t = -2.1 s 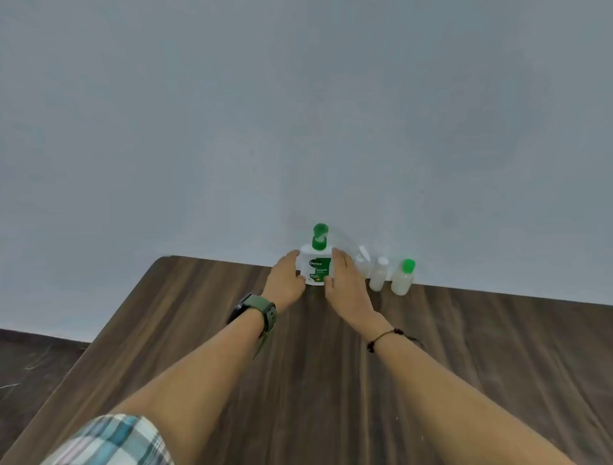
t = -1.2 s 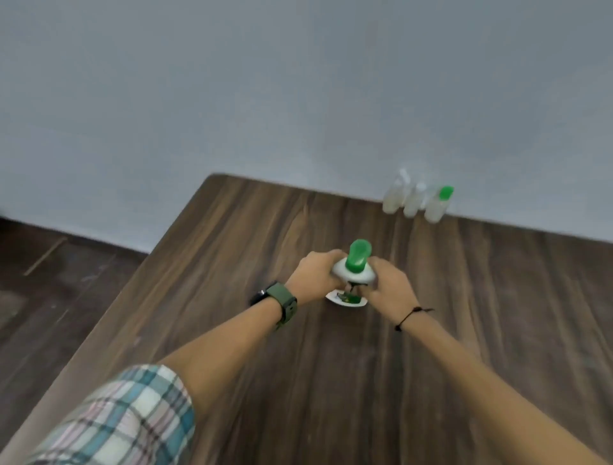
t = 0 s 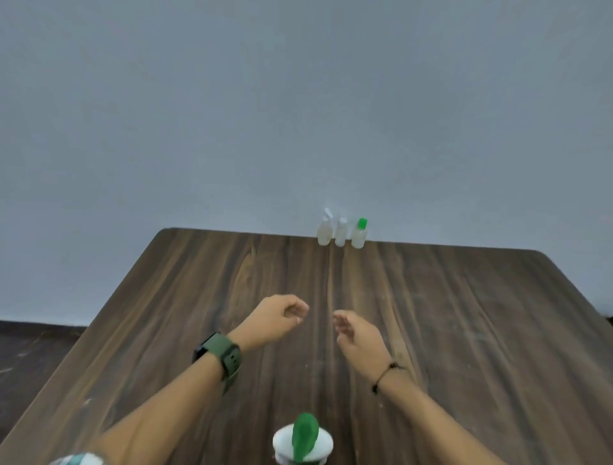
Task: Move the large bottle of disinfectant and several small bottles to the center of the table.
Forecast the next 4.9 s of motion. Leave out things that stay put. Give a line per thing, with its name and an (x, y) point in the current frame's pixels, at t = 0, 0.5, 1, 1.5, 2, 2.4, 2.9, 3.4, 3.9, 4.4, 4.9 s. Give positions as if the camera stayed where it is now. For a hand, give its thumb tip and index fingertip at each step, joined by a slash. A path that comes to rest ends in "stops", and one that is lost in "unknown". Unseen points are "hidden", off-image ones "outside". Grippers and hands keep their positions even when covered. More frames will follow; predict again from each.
small clear oval pump bottle: (325, 231) (325, 231) (325, 237) (344, 275) (396, 426) (383, 455) stops
white pump head with dip tube: (328, 215) (328, 215) (327, 222) (353, 254) (416, 414) (392, 444) (396, 451) (403, 457) stops
left hand: (298, 318)/(308, 309) (312, 241)/(309, 227) (322, 236)/(327, 231) (338, 271)/(340, 274) (386, 425)/(385, 418) (373, 461)/(381, 434) outside/(382, 439) (360, 464)/(358, 414) (353, 336)/(352, 303) (337, 240)/(334, 227) (330, 236)/(328, 226)
right hand: (344, 336)/(334, 316) (332, 242)/(336, 227) (328, 239)/(326, 227) (351, 275)/(347, 274) (397, 431)/(393, 419) (393, 457)/(381, 437) (399, 464)/(388, 446) (424, 454)/(396, 424) (402, 331)/(386, 314) (358, 236)/(353, 225) (344, 230)/(337, 225)

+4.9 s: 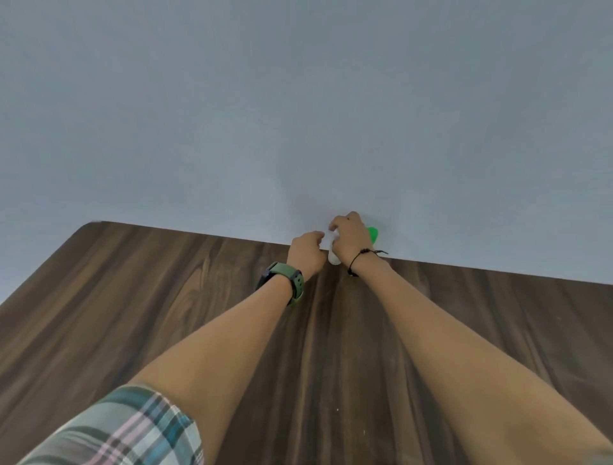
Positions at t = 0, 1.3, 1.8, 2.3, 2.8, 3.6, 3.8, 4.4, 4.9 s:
small clear bottle with white cap: (334, 250) outside outside outside stops
small clear bottle with green cap: (372, 236) (372, 236) (372, 236) (372, 236) (372, 236) (401, 342) outside outside outside
left hand: (318, 252)/(318, 234) outside outside outside (364, 268)/(380, 256) (406, 333)/(409, 335) outside outside outside
right hand: (341, 243)/(332, 231) outside outside outside (402, 265)/(392, 245) (403, 334)/(404, 324) outside/(485, 458) outside outside

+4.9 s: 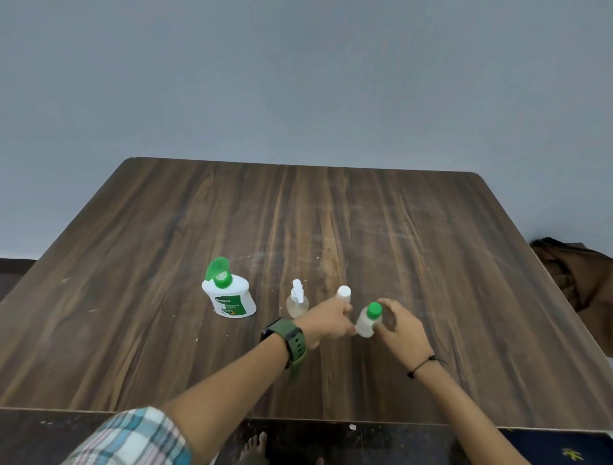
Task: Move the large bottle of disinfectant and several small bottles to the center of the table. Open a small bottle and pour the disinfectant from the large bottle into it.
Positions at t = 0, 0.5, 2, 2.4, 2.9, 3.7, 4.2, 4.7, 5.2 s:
white Dettol bottle with green pump: (229, 294) (229, 294) (229, 294) (229, 294) (229, 294) (280, 337) (278, 342) (275, 350) (275, 350)
small clear oval pump bottle: (297, 305) (297, 305) (281, 325) (258, 327) (202, 326) (235, 336) (248, 320) (240, 324) (237, 319)
white pump head with dip tube: (298, 291) (298, 291) (275, 320) (286, 306) (301, 352) stops
left hand: (354, 329)/(353, 324) (293, 330)/(292, 300) (281, 321)/(284, 316) (258, 322)/(260, 315) (204, 321)/(206, 306) (242, 340)/(240, 320) (262, 326)/(261, 315) (253, 340)/(255, 309) (247, 331)/(233, 309)
right hand: (376, 325)/(378, 302) (305, 331)/(305, 311) (270, 319)/(278, 312) (289, 294)/(287, 291) (215, 305)/(213, 261) (267, 320)/(285, 301) (266, 323)/(283, 301) (282, 294)/(289, 320) (283, 297)/(292, 318)

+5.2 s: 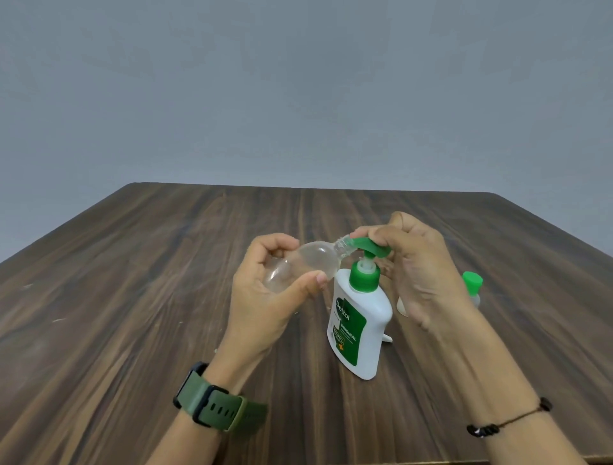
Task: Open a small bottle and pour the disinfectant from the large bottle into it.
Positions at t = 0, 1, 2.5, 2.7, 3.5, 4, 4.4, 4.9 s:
small clear oval pump bottle: (306, 265) (301, 270) (298, 279) (296, 282) (299, 275) (294, 278) (297, 281) (299, 281)
left hand: (327, 273)/(302, 242) (315, 277)/(292, 255) (316, 286)/(290, 265) (318, 288)/(290, 268) (315, 285)/(287, 264) (316, 285)/(288, 262) (319, 288)/(291, 267) (322, 289)/(292, 270)
right hand: (365, 239)/(394, 247) (358, 239)/(386, 249) (355, 230)/(361, 252) (355, 230)/(360, 250) (362, 226)/(361, 250) (358, 228)/(354, 251) stops

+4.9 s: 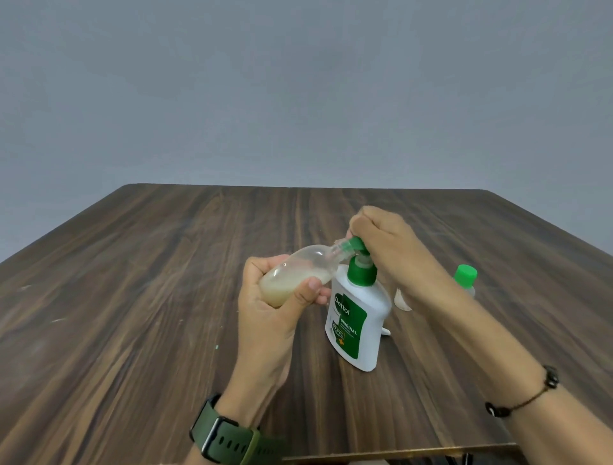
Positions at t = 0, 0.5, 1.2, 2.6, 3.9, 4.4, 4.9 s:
left hand: (323, 280)/(292, 263) (323, 281)/(293, 260) (322, 281)/(293, 263) (328, 285)/(293, 267) (327, 287)/(293, 272) (335, 289)/(296, 274) (323, 288)/(300, 267)

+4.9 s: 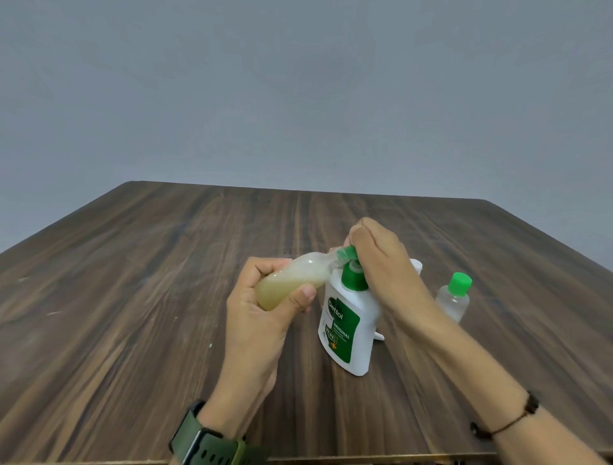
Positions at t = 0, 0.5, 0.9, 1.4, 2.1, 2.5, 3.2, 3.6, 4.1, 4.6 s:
small clear oval pump bottle: (296, 279) (296, 285) (299, 282) (299, 289) (301, 287) (301, 288) (277, 287) (280, 287) (286, 282) (283, 275)
white pump head with dip tube: (379, 337) (379, 337) (379, 337) (379, 337) (379, 337) (379, 337) hidden hidden (393, 177) (356, 151)
left hand: (317, 291)/(295, 269) (319, 297)/(298, 276) (319, 296)/(300, 275) (319, 300)/(300, 278) (315, 299)/(301, 278) (313, 300)/(299, 283) (279, 294)/(280, 276) (272, 292)/(279, 279) (291, 298)/(286, 271) (290, 293)/(282, 265)
right hand: (353, 230)/(350, 252) (356, 229)/(351, 251) (355, 228)/(352, 252) (355, 229)/(350, 254) (357, 230)/(350, 253) (358, 229)/(351, 253) (350, 320)/(362, 319) unknown

